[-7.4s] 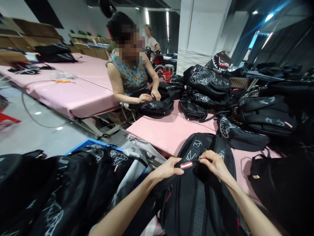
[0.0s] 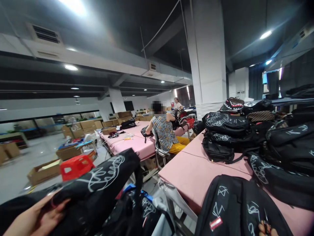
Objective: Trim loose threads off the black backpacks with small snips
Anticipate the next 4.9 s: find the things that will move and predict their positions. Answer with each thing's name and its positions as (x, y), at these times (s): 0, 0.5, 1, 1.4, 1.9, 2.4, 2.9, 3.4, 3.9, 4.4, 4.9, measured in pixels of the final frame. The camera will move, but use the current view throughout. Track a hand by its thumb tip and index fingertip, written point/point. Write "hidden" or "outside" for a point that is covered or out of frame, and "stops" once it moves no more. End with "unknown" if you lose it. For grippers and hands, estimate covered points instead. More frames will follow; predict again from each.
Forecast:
black backpack with white scribble teeth and Success lettering: hidden (244, 209) (249, 205) (253, 202) (247, 197) (244, 195) (244, 196) (236, 193) (235, 193) (245, 197) (251, 200)

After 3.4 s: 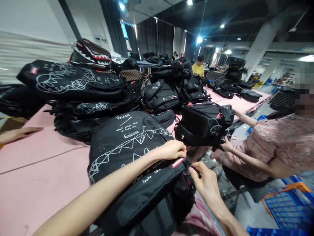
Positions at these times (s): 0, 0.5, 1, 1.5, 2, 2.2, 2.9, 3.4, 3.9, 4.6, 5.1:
black backpack with white scribble teeth and Success lettering: (135, 157) (134, 158) (143, 156) (148, 152) (146, 154) (146, 153) (145, 154) (144, 154) (143, 156) stops
small black thread snips: (189, 165) (188, 162) (192, 157) (188, 152) (190, 152) (189, 153) (189, 152) (187, 153) (183, 158) (181, 159) (185, 152)
left hand: (185, 154)/(184, 158) (185, 156)/(184, 158) (169, 158)/(162, 172) (172, 162)/(168, 170) (172, 165)/(168, 173) (171, 166)/(168, 173) (170, 170)/(168, 173) (170, 173)/(169, 175) (172, 174)/(171, 177) (171, 175)/(170, 177) (171, 175)/(170, 169)
right hand: (192, 168)/(191, 168) (190, 167)/(189, 166) (196, 156)/(192, 155) (190, 152)/(188, 152) (193, 152)/(191, 152) (191, 152)/(189, 153) (191, 151)/(189, 151) (189, 152)/(187, 153) (183, 157)/(183, 158) (182, 158)/(182, 160) (186, 153)/(185, 154)

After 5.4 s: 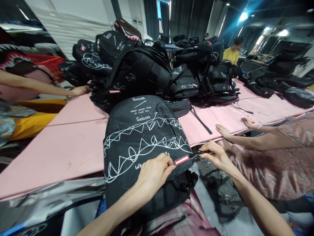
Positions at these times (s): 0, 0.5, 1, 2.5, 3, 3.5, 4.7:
black backpack with white scribble teeth and Success lettering: (146, 143) (148, 143) (145, 143) (144, 156) (145, 154) (138, 154) (149, 153)
small black thread snips: (198, 154) (196, 154) (190, 157) (196, 152) (198, 181) (189, 184) (208, 156)
left hand: (172, 164)/(171, 167) (170, 162)/(170, 169) (170, 163)/(170, 169) (178, 194)/(177, 190) (176, 160)/(176, 166) (179, 170)/(175, 174) (113, 151)/(115, 152)
right hand: (201, 155)/(200, 152) (199, 156)/(197, 153) (191, 159)/(190, 157) (201, 155)/(197, 151) (201, 185)/(197, 179) (194, 190)/(192, 182) (208, 158)/(206, 156)

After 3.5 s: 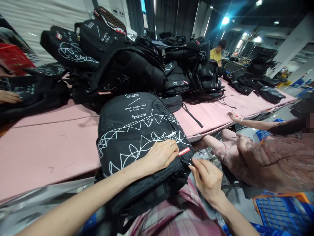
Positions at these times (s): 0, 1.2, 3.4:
black backpack with white scribble teeth and Success lettering: (142, 139) (148, 143) (106, 119)
small black thread snips: (188, 162) (202, 141) (187, 139)
left hand: (179, 152)/(176, 157) (112, 142)/(111, 145) (81, 167)/(43, 155)
right hand: (193, 166)/(191, 160) (202, 142)/(200, 142) (184, 140)/(182, 142)

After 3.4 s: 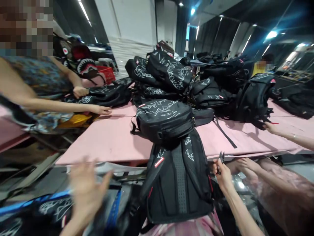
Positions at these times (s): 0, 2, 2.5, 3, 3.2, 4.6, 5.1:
black backpack with padded back panel and printed straps: (179, 180) (185, 173) (186, 146) (188, 144) (189, 145) (188, 162) (183, 167)
small black thread snips: (221, 159) (197, 162) (209, 129) (212, 133) (214, 137) (224, 147) (224, 157)
left hand: (134, 159)/(120, 143) (176, 139)/(176, 135) (186, 114)/(186, 113) (202, 119)/(197, 123) (202, 120)/(197, 123) (162, 123)/(164, 124) (158, 124)/(162, 128)
right hand: (218, 160)/(214, 161) (197, 169)/(197, 163) (205, 129)/(207, 132) (213, 132)/(206, 137) (214, 137)/(208, 141) (221, 147)/(218, 151) (219, 158)/(218, 157)

